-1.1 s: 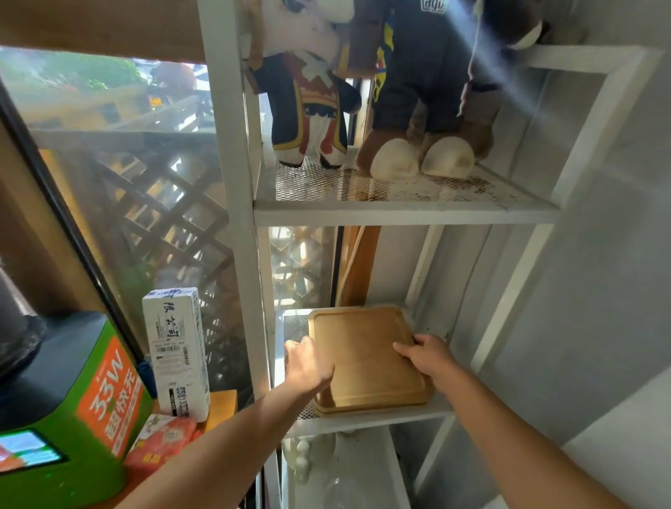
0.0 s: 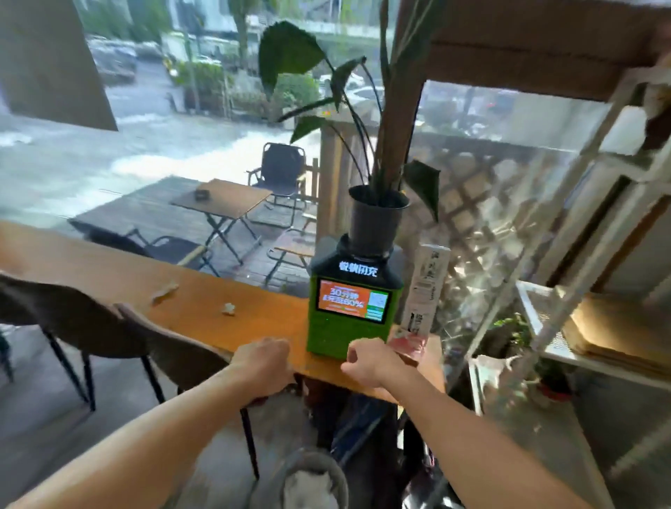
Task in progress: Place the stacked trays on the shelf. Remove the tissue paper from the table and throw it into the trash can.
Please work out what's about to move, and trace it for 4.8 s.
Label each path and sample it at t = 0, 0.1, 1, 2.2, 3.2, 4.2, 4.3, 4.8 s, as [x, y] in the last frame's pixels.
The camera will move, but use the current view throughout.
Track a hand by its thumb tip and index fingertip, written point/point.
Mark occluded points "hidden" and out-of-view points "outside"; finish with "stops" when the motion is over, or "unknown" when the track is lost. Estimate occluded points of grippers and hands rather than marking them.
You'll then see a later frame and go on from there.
small crumpled white tissue: [229, 309] [229, 309] [229, 309] [227, 308] [245, 318] hidden hidden hidden
left hand: [293, 365]/[284, 362] [256, 365]/[249, 362] [208, 295]/[204, 295] [225, 306]/[229, 307] [225, 311]/[211, 308] [251, 364]/[238, 360] [240, 354]/[234, 355] [153, 283]/[150, 282]
right hand: [342, 366]/[348, 367] [312, 364]/[320, 367] [241, 302]/[245, 306] [228, 311]/[229, 310] [246, 322]/[237, 325] [271, 380]/[263, 386] [262, 365]/[257, 371] [177, 283]/[181, 284]

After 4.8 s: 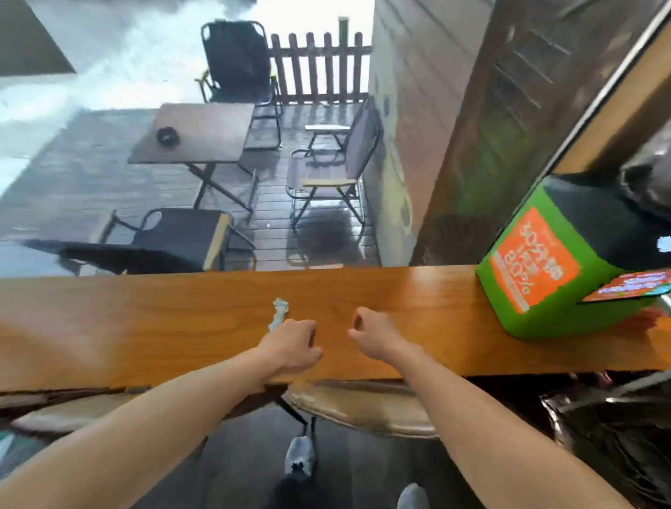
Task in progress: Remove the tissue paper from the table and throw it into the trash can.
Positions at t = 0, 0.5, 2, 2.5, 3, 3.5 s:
left hand: [320, 349]/[311, 346] [276, 320]/[265, 314] [268, 318]/[277, 317] [467, 344]/[443, 333] [652, 489]/[630, 464] [543, 459]/[539, 452]
right hand: [348, 330]/[354, 330] [280, 314]/[279, 305] [324, 319]/[323, 320] [524, 376]/[531, 387] outside [556, 477]/[557, 469]

